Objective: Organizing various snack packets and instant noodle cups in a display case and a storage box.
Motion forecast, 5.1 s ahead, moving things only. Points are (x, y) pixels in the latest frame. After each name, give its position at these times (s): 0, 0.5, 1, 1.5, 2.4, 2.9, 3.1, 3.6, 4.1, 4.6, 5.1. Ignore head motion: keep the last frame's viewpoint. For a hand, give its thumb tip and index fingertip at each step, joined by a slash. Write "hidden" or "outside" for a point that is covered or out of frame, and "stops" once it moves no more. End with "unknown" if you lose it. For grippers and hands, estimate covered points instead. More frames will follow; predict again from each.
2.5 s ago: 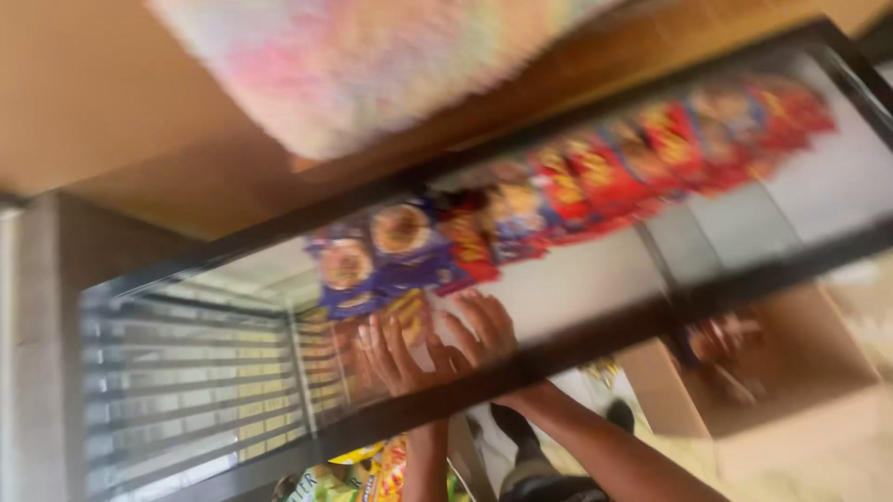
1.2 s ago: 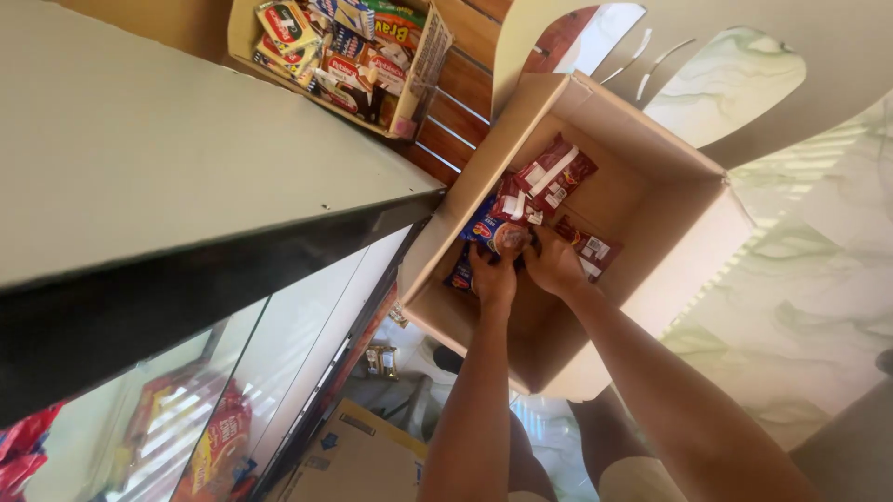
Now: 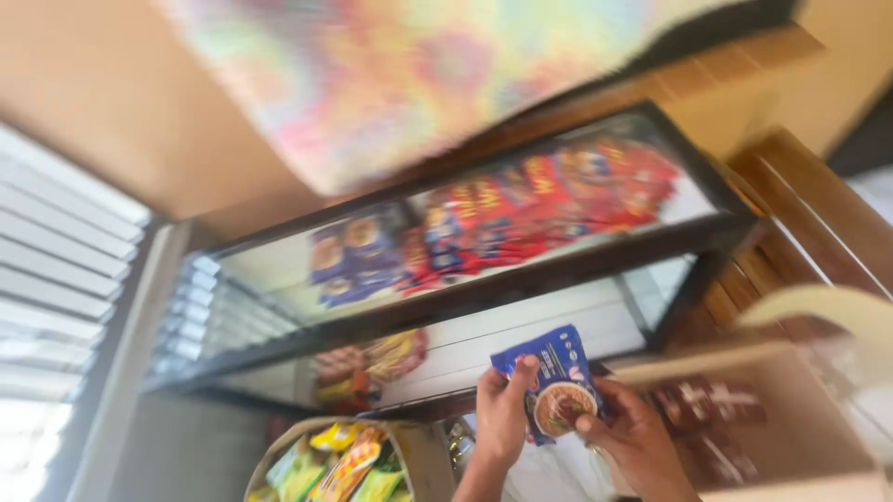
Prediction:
blue beef noodle packet: (550, 383) (302, 387) (229, 445) (258, 466) (428, 389) (500, 387) (479, 411) (388, 385) (344, 297) (326, 252) (327, 247)
left hand: (528, 358)/(536, 376) (136, 427)/(188, 426) outside outside/(90, 501) (260, 448)/(326, 379) (496, 496)/(458, 436) (481, 480)/(463, 457) (374, 414)/(370, 397) (321, 320)/(319, 309) (301, 259)/(287, 253) (312, 253)/(297, 239)
right hand: (577, 422)/(575, 388) (370, 416)/(373, 384) outside/(270, 438) outside (498, 424)/(480, 392) (522, 405)/(508, 388) (496, 429)/(486, 410) (392, 399)/(394, 384) (355, 322)/(363, 299) (340, 270)/(344, 248) (329, 255)/(344, 229)

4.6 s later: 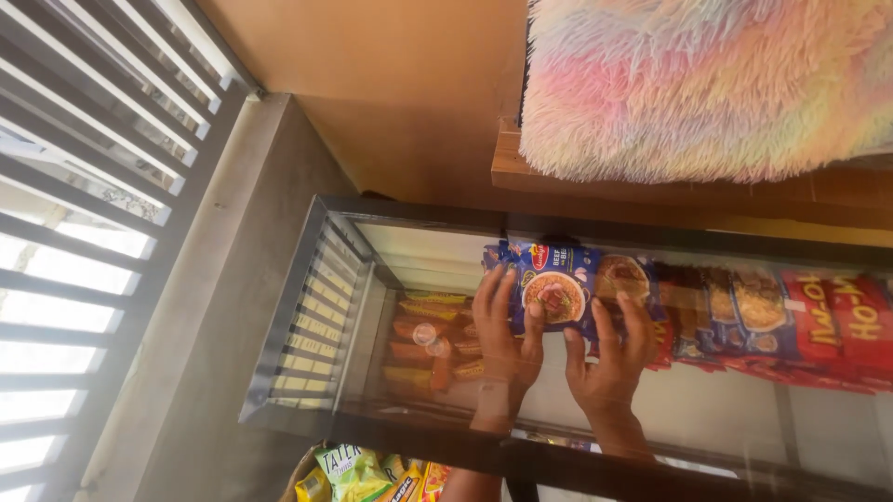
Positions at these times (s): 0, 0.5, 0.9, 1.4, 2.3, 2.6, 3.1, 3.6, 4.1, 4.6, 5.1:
left hand: (535, 302)/(506, 274) (553, 297)/(529, 259) (561, 312)/(524, 262) (539, 314)/(524, 289) (477, 295)/(458, 273) (514, 303)/(500, 269) (540, 325)/(511, 295) outside/(716, 487) outside outside outside
right hand: (569, 326)/(598, 304) (570, 305)/(606, 270) (570, 327)/(614, 292) (561, 337)/(592, 306) (536, 327)/(542, 287) (550, 332)/(549, 298) (588, 381)/(583, 359) outside outside outside outside

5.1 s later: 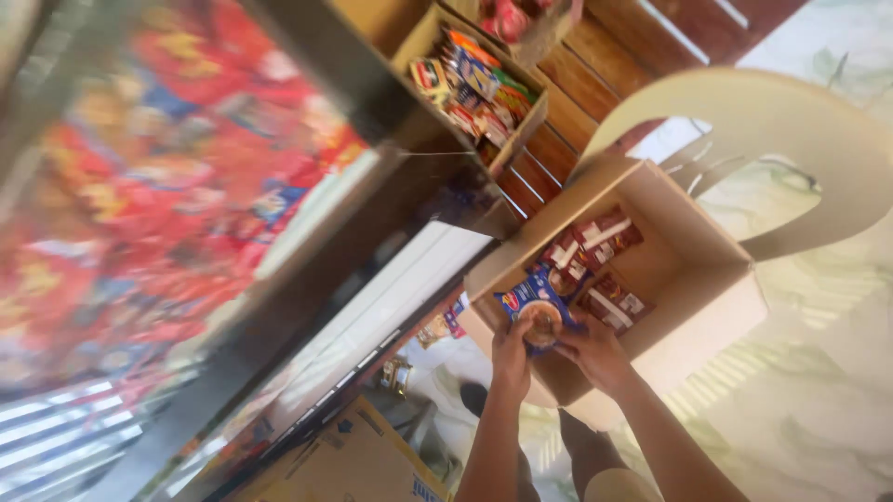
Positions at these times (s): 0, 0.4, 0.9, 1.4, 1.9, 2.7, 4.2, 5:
blue beef noodle packet: (536, 312) (389, 454) hidden hidden hidden outside (30, 444) (32, 447)
left hand: (524, 323)/(525, 314) outside/(305, 448) unknown
right hand: (561, 328)/(561, 315) (445, 479)/(441, 442) unknown

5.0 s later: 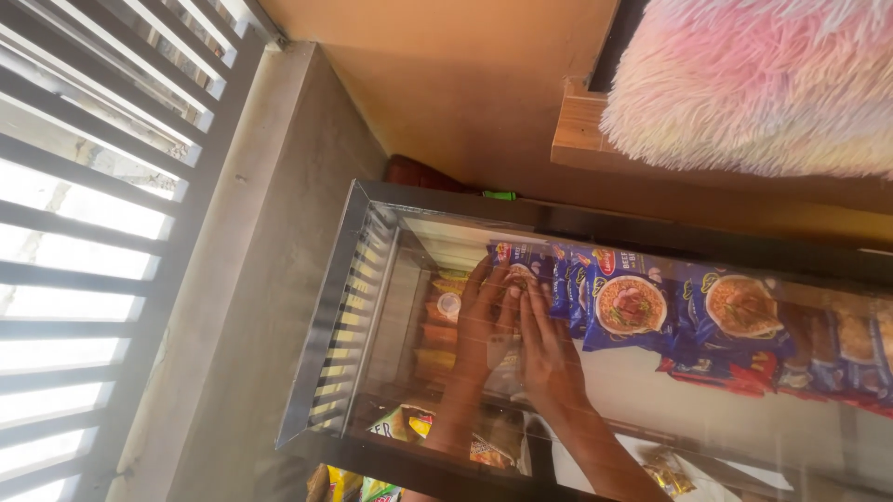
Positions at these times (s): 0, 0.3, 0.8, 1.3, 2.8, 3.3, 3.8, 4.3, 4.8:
left hand: (513, 289)/(506, 262) (511, 293)/(503, 269) (577, 391)/(573, 368) outside outside outside unknown
right hand: (532, 344)/(528, 290) (529, 356)/(525, 306) (570, 439)/(589, 390) outside outside outside outside outside outside

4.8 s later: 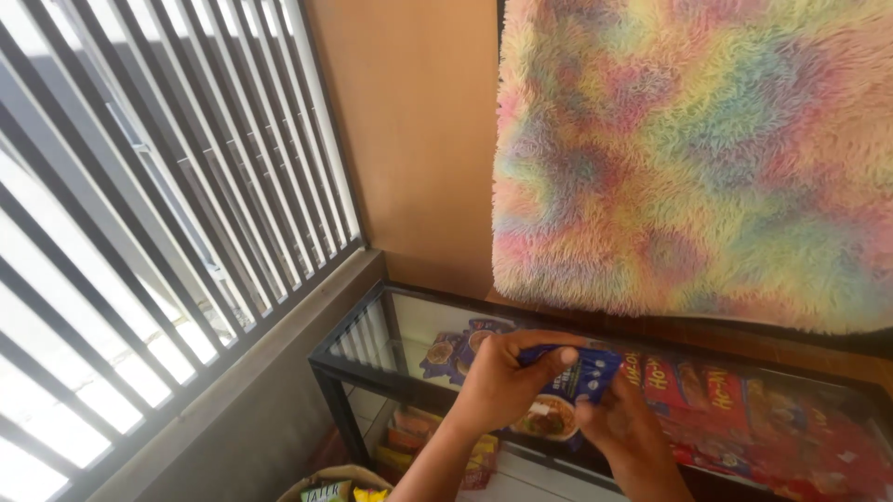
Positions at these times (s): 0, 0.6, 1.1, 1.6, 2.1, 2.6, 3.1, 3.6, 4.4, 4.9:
blue beef noodle packet: (562, 392) (569, 356) (520, 390) (412, 493) (419, 423) (440, 354) stops
left hand: (567, 346)/(571, 337) (536, 408)/(531, 385) (506, 423)/(494, 377) outside/(407, 495) (412, 434)/(408, 427) (425, 344)/(421, 337) (433, 335)/(432, 329) (441, 350)/(440, 334) (437, 362)/(428, 347) outside
right hand: (581, 400)/(580, 368) (607, 333)/(594, 327) (540, 360)/(538, 358) outside/(425, 478) (430, 448)/(435, 429) (443, 371)/(456, 370) (446, 358)/(463, 363) (446, 353)/(459, 358) (456, 388)/(454, 399) outside

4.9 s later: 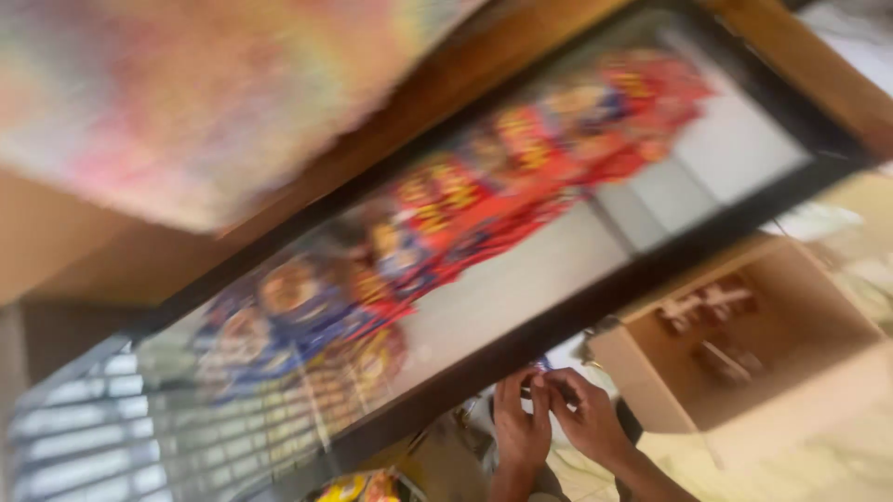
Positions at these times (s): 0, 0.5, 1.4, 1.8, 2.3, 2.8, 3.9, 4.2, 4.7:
maroon spicy beef noodle packet: (730, 361) (730, 361) (735, 348) (703, 413) outside hidden outside outside outside
left hand: (537, 381)/(535, 372) (704, 366)/(693, 361) (734, 344)/(718, 332) (677, 381)/(680, 370) outside unknown
right hand: (548, 391)/(544, 381) (717, 368)/(721, 357) (729, 389)/(726, 396) (736, 440)/(685, 410) outside outside outside outside outside

